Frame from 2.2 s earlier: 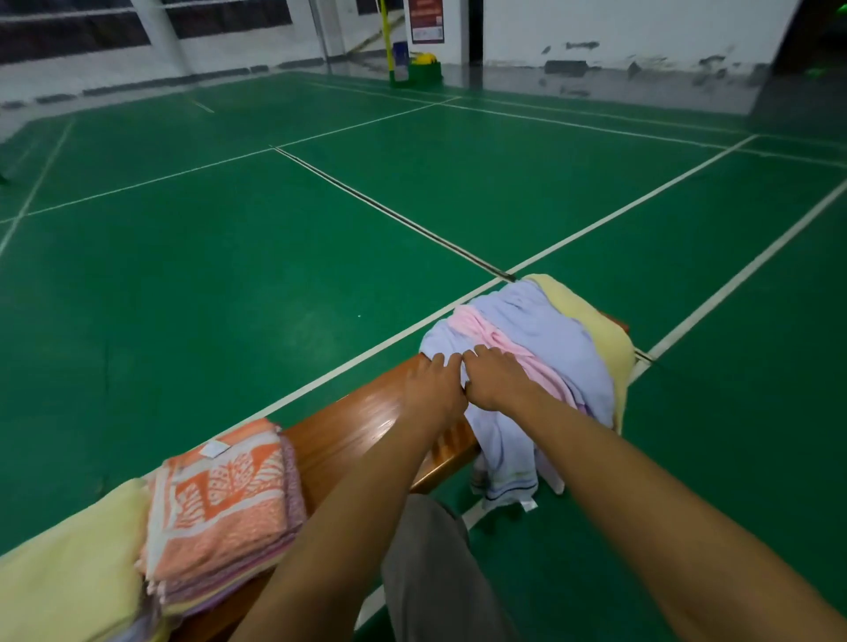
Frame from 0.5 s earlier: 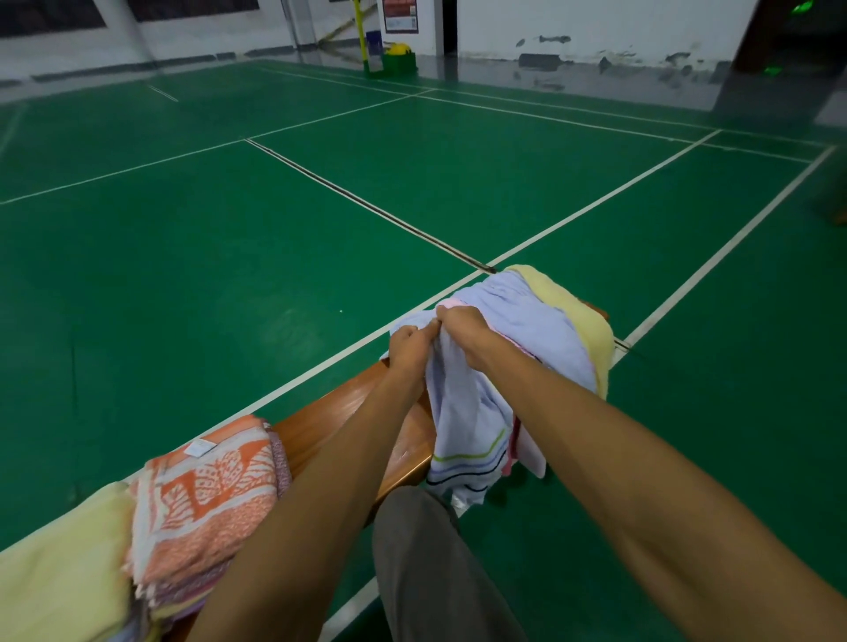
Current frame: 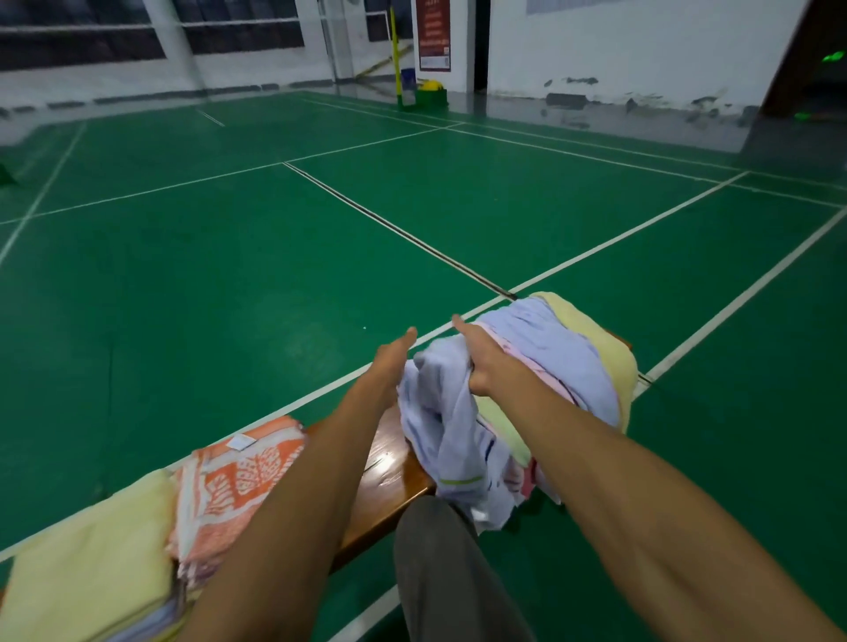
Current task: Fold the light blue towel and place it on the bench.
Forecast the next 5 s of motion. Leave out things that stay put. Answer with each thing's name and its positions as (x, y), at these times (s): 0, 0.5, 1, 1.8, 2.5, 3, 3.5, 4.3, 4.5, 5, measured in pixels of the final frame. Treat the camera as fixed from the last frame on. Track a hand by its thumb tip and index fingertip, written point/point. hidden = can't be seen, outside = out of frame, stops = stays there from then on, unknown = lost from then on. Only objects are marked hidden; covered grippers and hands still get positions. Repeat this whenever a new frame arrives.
light blue towel with stripes: (447, 417) (435, 375) (407, 350) (372, 332) (374, 334) (378, 329) (383, 325) (374, 336) (379, 330) (371, 346)
left hand: (420, 328)/(415, 354) (413, 318)/(417, 330) (354, 286)/(360, 297) (305, 296)/(305, 287) (263, 280)/(259, 267) (239, 278)/(250, 273) (249, 260)/(247, 285) (248, 255)/(243, 293) (249, 261)/(251, 295) (249, 267)/(241, 298)
right hand: (456, 321)/(434, 352) (445, 278)/(419, 309) (414, 257)/(395, 276) (410, 237)/(410, 262) (463, 228)/(470, 227) (444, 242)/(445, 223) (458, 198)/(471, 230) (466, 204)/(473, 248) (469, 203)/(464, 251) (443, 294)/(457, 289)

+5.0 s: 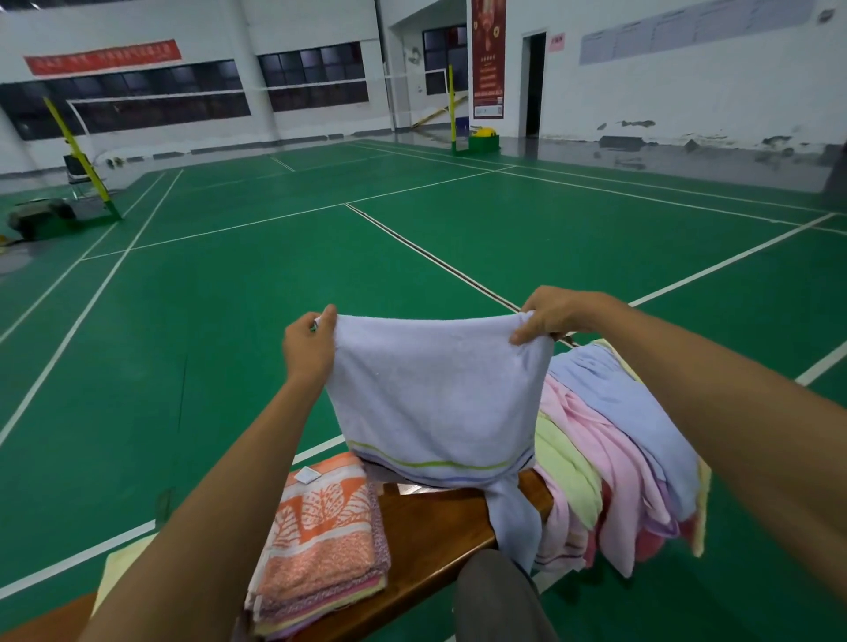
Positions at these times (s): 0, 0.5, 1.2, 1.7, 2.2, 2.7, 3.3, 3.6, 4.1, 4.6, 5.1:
light blue towel with stripes: (439, 392) (445, 364) (447, 386) (462, 374) (494, 491) (480, 482) (486, 479) (489, 482) (472, 477) (443, 508) (448, 505)
left hand: (331, 311)/(323, 340) (336, 306)/(337, 333) (339, 307)/(338, 335) (353, 340)/(357, 368) (394, 471)/(385, 490) (376, 454)/(382, 454) (481, 479)/(471, 448) (494, 489)/(481, 455) (455, 449)/(463, 447) (416, 483)/(385, 481) (425, 464)/(419, 493)
right hand: (513, 343)/(527, 339) (545, 297)/(539, 297) (559, 284)/(548, 286) (576, 317)/(565, 314) (592, 441)/(587, 440) (551, 398)/(548, 404) (522, 437)/(543, 434) (527, 453)/(546, 443) (464, 439)/(480, 412) (447, 471)/(451, 459) (443, 471)/(460, 472)

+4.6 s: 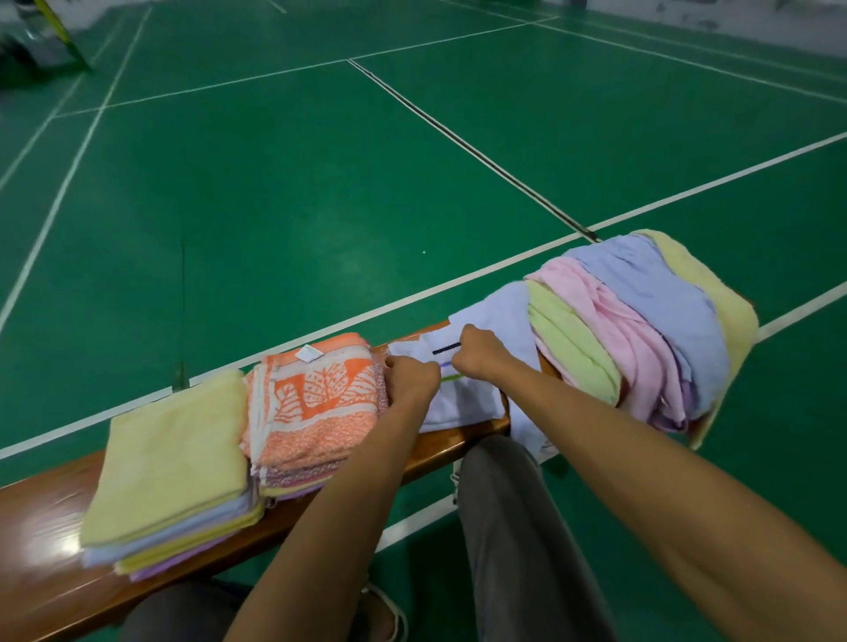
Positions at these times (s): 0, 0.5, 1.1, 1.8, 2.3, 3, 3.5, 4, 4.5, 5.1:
light blue towel with stripes: (453, 393) (458, 391) (419, 338) (177, 429) (170, 451) (176, 452) stops
left hand: (426, 368)/(393, 365) (437, 350)/(429, 377) (377, 311)/(369, 325) (124, 399)/(119, 416) (113, 444)/(110, 444) (126, 463)/(100, 443) (130, 464)/(107, 446) (131, 461)/(103, 438) (142, 464)/(113, 444) (177, 438)/(149, 403)
right hand: (460, 358)/(465, 346) (456, 358)/(473, 360) (436, 312)/(455, 312) (209, 396)/(233, 391) (217, 422)/(228, 413) (226, 426)/(221, 394) (231, 431)/(219, 391) (234, 430)/(217, 387) (239, 428)/(221, 387) (231, 425)/(218, 386)

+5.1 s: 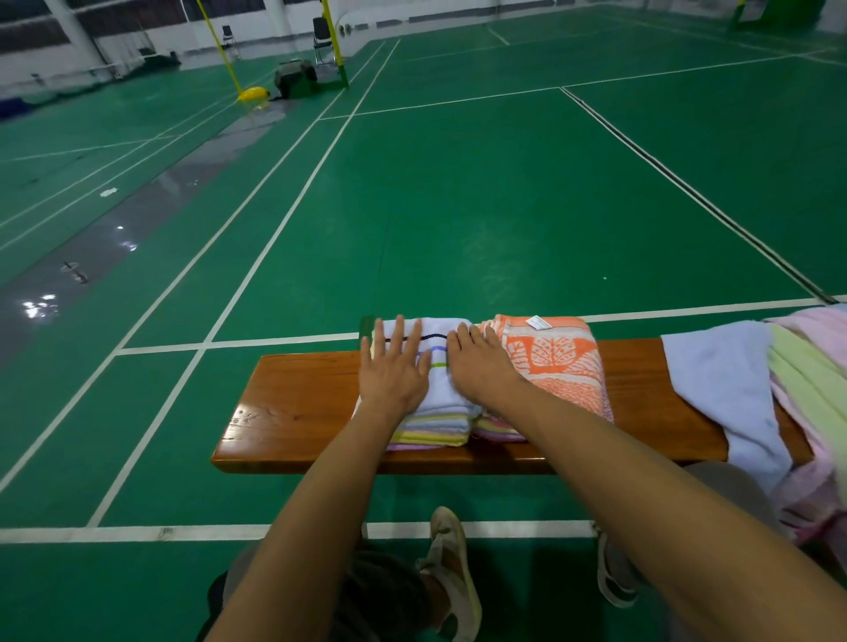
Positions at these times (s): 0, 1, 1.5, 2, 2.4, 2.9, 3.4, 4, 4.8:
plain light blue towel: (725, 384) (725, 384) (725, 384) (725, 384) (725, 384) (744, 366) (756, 400) (778, 376) (762, 332)
left hand: (426, 350)/(410, 319) (435, 350)/(431, 326) (531, 344)/(525, 322) (581, 330)/(572, 316) (691, 347)/(681, 328) (735, 384)/(694, 360) (774, 347)/(748, 357) (803, 276)/(784, 294) (727, 180)/(731, 206)
right hand: (460, 356)/(455, 323) (441, 360)/(452, 326) (539, 341)/(546, 319) (579, 341)/(587, 304) (688, 351)/(696, 315) (759, 401)/(766, 396) (763, 375)/(741, 380) (798, 274)/(786, 297) (836, 202)/(778, 230)

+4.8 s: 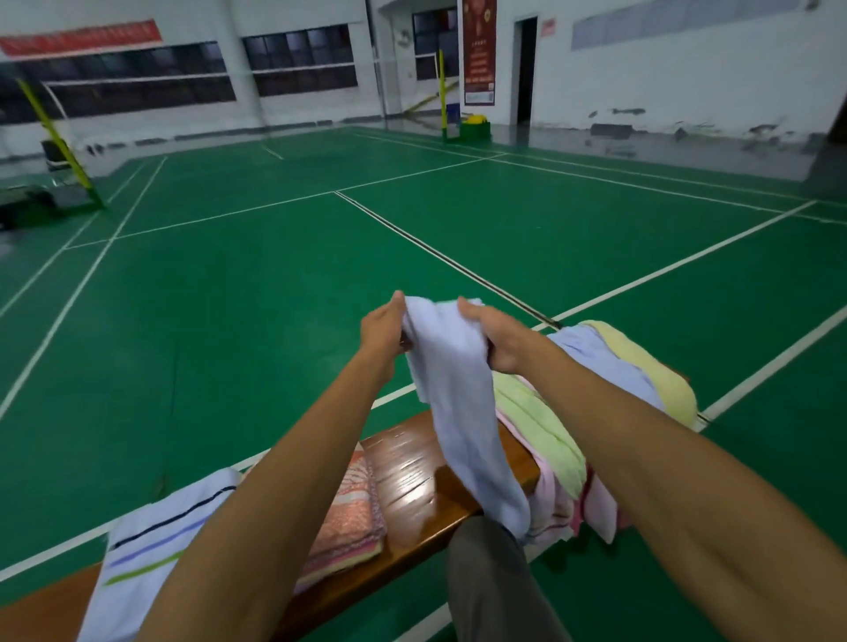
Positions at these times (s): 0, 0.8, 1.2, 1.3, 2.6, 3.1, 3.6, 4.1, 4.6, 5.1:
plain light blue towel: (461, 404) (445, 410) (460, 405) (447, 404) (446, 406) (436, 393) (406, 364) (437, 361) (423, 373) (427, 360)
left hand: (401, 295)/(412, 312) (396, 300)/(411, 295) (430, 322)/(437, 342) (425, 339)/(432, 345) (420, 308)/(410, 328) (384, 307)/(382, 298) (356, 305)/(354, 303) (341, 300)/(336, 284) (333, 292)/(334, 288) (317, 307)/(330, 296)
right hand: (463, 301)/(445, 323) (420, 280)/(418, 287) (443, 279)/(435, 293) (444, 275)/(436, 306) (411, 299)/(405, 318) (437, 273)/(415, 313) (456, 265)/(455, 282) (495, 250)/(480, 272) (478, 265)/(480, 279) (471, 263)/(499, 262)

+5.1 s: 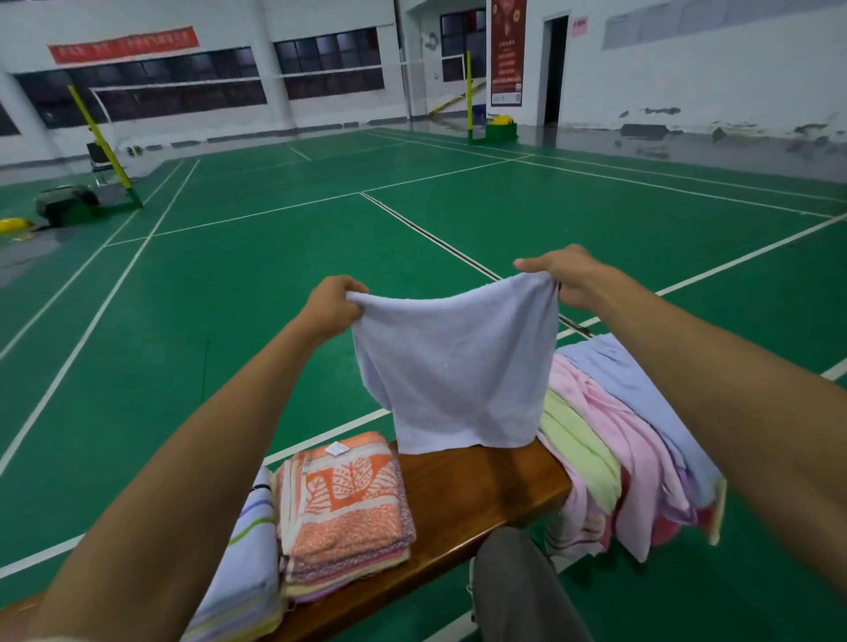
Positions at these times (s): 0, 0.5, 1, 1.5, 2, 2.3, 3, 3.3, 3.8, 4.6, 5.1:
plain light blue towel: (459, 367) (459, 373) (466, 359) (456, 354) (466, 368) (473, 383) (487, 389) (499, 477) (500, 470) (497, 476) (496, 460)
left hand: (352, 310)/(364, 299) (340, 312)/(345, 313) (353, 283)/(354, 296) (338, 274)/(334, 303) (350, 282)/(339, 308) (358, 292)/(346, 316) (376, 352)/(369, 378) (405, 449)/(392, 464) (403, 416)/(392, 432) (501, 495)/(464, 442) (516, 454)/(519, 450)
right hand: (510, 269)/(537, 268) (540, 296)/(556, 295) (534, 272)/(556, 283) (553, 255)/(559, 266) (565, 260)/(563, 281) (565, 276)/(568, 291) (579, 335)/(585, 342) (582, 424)/(585, 431) (567, 392)/(577, 404) (536, 445)/(562, 432) (507, 415)/(524, 411)

